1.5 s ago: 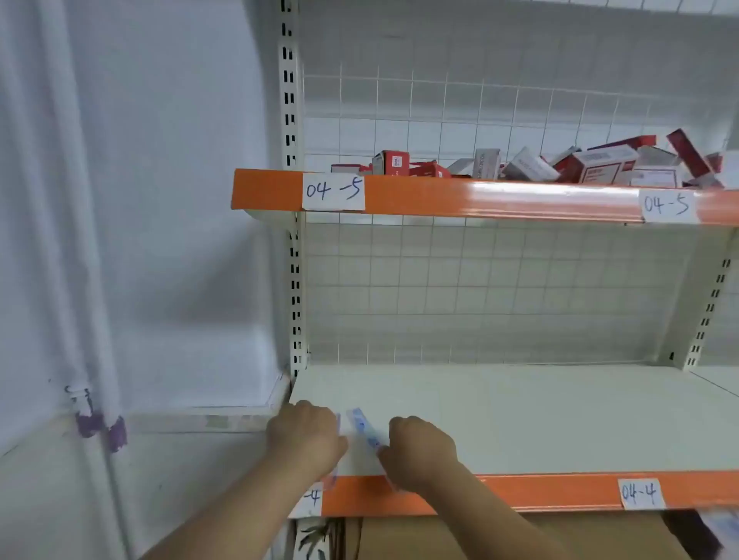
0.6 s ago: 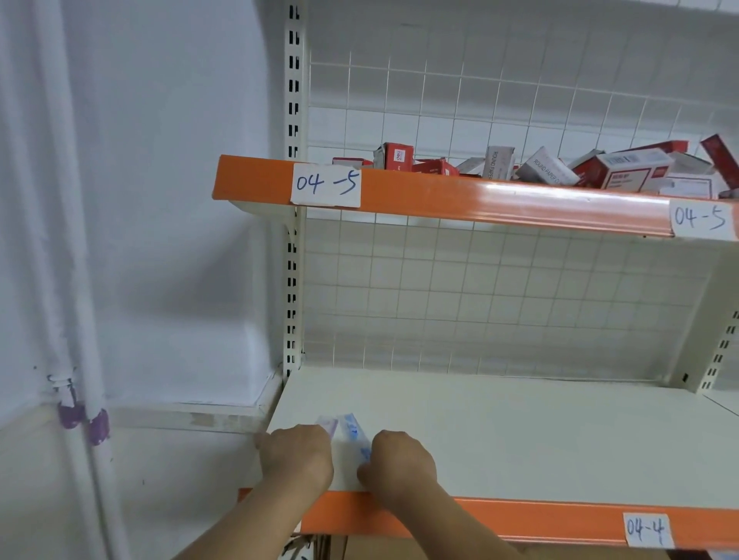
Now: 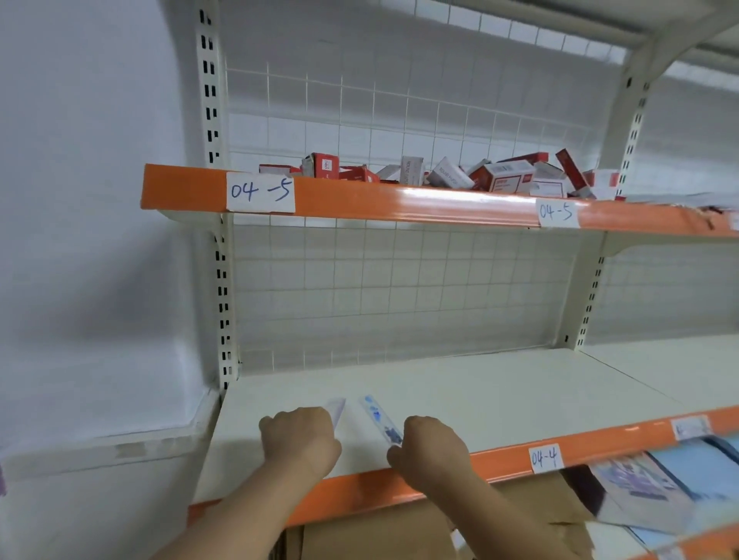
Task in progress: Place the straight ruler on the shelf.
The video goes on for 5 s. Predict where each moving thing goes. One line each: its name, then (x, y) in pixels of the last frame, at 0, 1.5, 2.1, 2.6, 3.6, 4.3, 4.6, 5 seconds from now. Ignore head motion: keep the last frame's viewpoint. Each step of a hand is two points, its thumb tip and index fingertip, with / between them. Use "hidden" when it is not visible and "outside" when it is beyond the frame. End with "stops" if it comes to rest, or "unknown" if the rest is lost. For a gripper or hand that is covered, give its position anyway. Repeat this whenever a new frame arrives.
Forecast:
clear ruler with purple markings: (330, 421) outside outside outside outside outside outside (732, 332)
clear ruler with blue pictures: (388, 430) outside outside outside outside outside outside outside
left hand: (322, 435)/(328, 411) outside outside outside outside outside outside (734, 334)/(716, 330)
right hand: (399, 447)/(412, 448) outside outside outside outside outside outside outside

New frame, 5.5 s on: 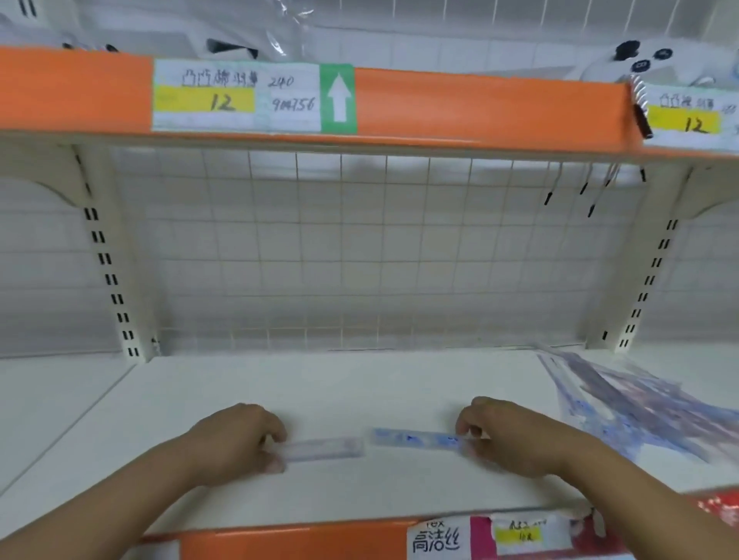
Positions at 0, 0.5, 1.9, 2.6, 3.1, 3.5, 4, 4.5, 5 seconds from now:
clear ruler with purple markings: (309, 450) (305, 460) (283, 467) (285, 466) (292, 466) (295, 468) (297, 470) (298, 470) (276, 471)
clear ruler with blue pictures: (432, 440) (419, 454) (421, 461) (416, 449) (411, 440) (394, 396) (387, 376) (388, 378) (399, 378)
left hand: (287, 460)/(289, 437) (286, 467)/(290, 440) (231, 486)/(234, 431) (232, 488)/(236, 431) (255, 491)/(259, 438) (265, 487)/(267, 441) (262, 491)/(265, 446) (262, 488)/(265, 442) (247, 509)/(244, 423)
right hand: (464, 435)/(454, 432) (447, 449)/(441, 446) (448, 458)/(446, 453) (446, 441)/(418, 440) (426, 444)/(419, 433) (414, 400)/(408, 395) (402, 382)/(398, 372) (401, 383)/(398, 372) (287, 484)/(285, 446)

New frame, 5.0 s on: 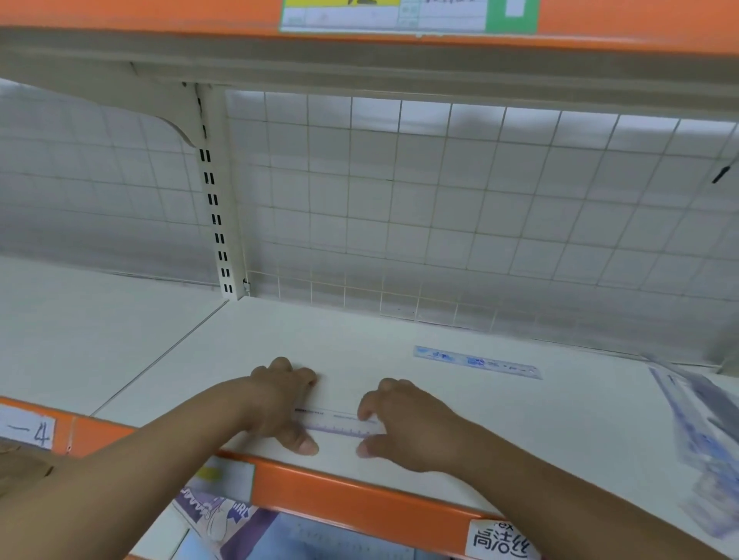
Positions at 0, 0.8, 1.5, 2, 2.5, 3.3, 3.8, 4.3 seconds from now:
clear ruler with purple markings: (342, 425) (374, 394) (367, 379) (353, 365) (350, 365) (354, 342) stops
left hand: (312, 452)/(316, 372) (317, 446)/(304, 376) (318, 447)/(295, 396) (318, 443)/(294, 392) (317, 445)/(292, 394) (316, 442)/(291, 392) (339, 377)/(323, 365) (404, 383)/(401, 376)
right hand: (352, 441)/(353, 404) (408, 396)/(398, 380) (401, 376)/(398, 383) (377, 360)/(372, 360) (368, 362)/(365, 350) (377, 342)/(364, 336) (375, 350)/(389, 355) (452, 379)/(467, 390)

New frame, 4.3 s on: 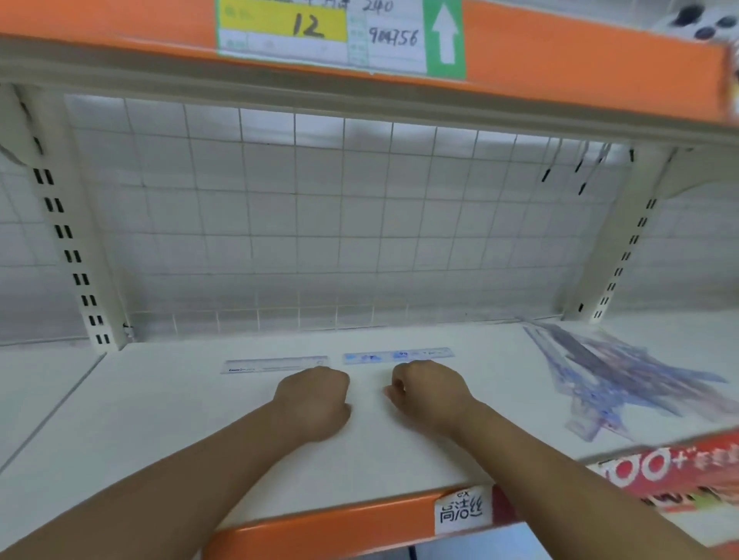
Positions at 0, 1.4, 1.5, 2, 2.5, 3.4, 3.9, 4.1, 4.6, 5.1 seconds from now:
clear ruler with purple markings: hidden (596, 335) (596, 335) (596, 335) (599, 333) (618, 354) (621, 363) (617, 362) (587, 356) (550, 360)
clear ruler with blue pictures: hidden hidden hidden (671, 370) (683, 371) (684, 373) (684, 377) (688, 377) (686, 356) (658, 355)
left hand: (346, 395)/(340, 389) (583, 375)/(580, 368) (564, 365)/(557, 359) (605, 354)/(573, 360) (609, 370)/(607, 369) (613, 383)/(603, 385) (622, 386)/(605, 389) (614, 374)/(599, 388) (570, 373)/(564, 366) (540, 372)/(519, 363)
right hand: (389, 378)/(402, 385) (686, 365)/(672, 362) (680, 371)/(663, 356) (670, 374)/(652, 366) (679, 369)/(670, 372) (681, 372)/(675, 377) (679, 373)/(669, 375) (684, 374)/(677, 379) (680, 353)/(670, 355) (640, 351)/(632, 353)

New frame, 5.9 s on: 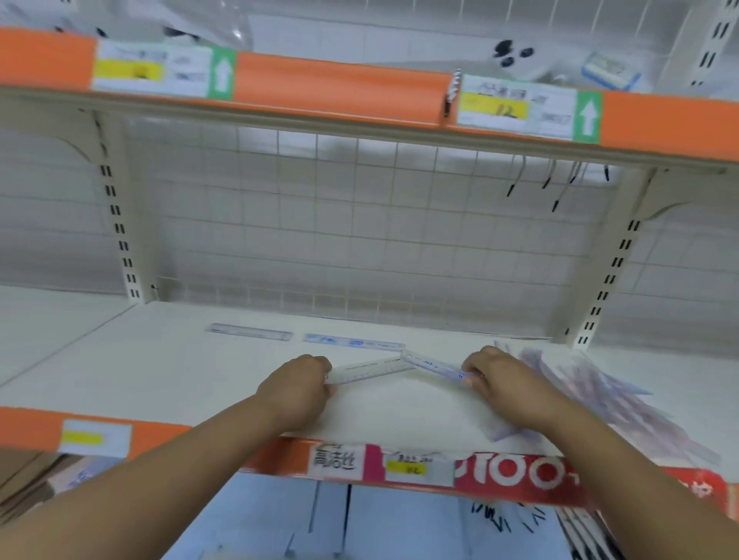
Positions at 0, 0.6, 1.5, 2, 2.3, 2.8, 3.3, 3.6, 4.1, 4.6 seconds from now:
clear ruler with purple markings: (361, 372) (242, 374) (229, 372) (225, 378) (223, 381) (219, 381) (220, 379) (220, 378) (216, 367) (230, 344)
clear ruler with blue pictures: (451, 372) (301, 378) (280, 361) (292, 379) stops
left hand: (333, 380)/(328, 369) (205, 379)/(207, 373) (181, 369)/(201, 362) (184, 378)/(204, 358) (181, 387)/(197, 359) (142, 390)/(140, 374) (143, 389)/(148, 369) (144, 389)/(148, 368) (144, 389)/(150, 371) (136, 386)/(131, 380)
right hand: (466, 371)/(463, 371) (361, 378)/(363, 378) (341, 370)/(340, 372) (349, 386)/(354, 387) (330, 380)/(340, 364) (220, 377)/(233, 366) (225, 376)/(234, 371) (223, 378)/(229, 366) (215, 368)/(220, 357) (228, 348)/(233, 337)

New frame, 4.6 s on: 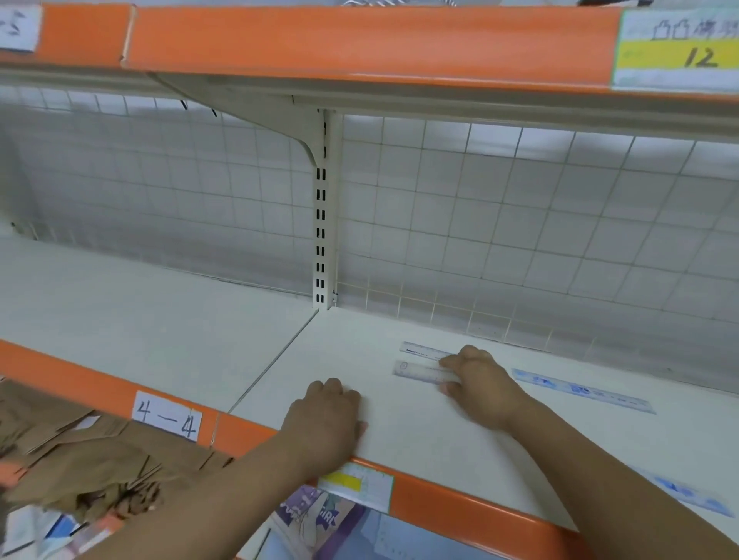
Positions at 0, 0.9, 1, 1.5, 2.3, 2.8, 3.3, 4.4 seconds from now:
clear ruler with purple markings: (439, 374) (442, 356) (440, 356) (444, 358) stops
clear ruler with blue pictures: (676, 488) hidden hidden hidden (611, 467) (619, 474) (616, 444) (571, 387)
left hand: (362, 415)/(348, 403) (359, 418)/(347, 397) (360, 416)/(347, 395) (360, 412)/(348, 405) (444, 423)/(434, 423) (479, 439)/(469, 437) (495, 437)/(480, 436) (492, 438)/(476, 446)
right hand: (439, 379)/(436, 364) (441, 355)/(443, 356) (445, 355)/(444, 359) (450, 366)/(445, 360) (606, 469)/(608, 460) (626, 476)/(639, 474) (611, 450)/(594, 421) (578, 391)/(565, 382)

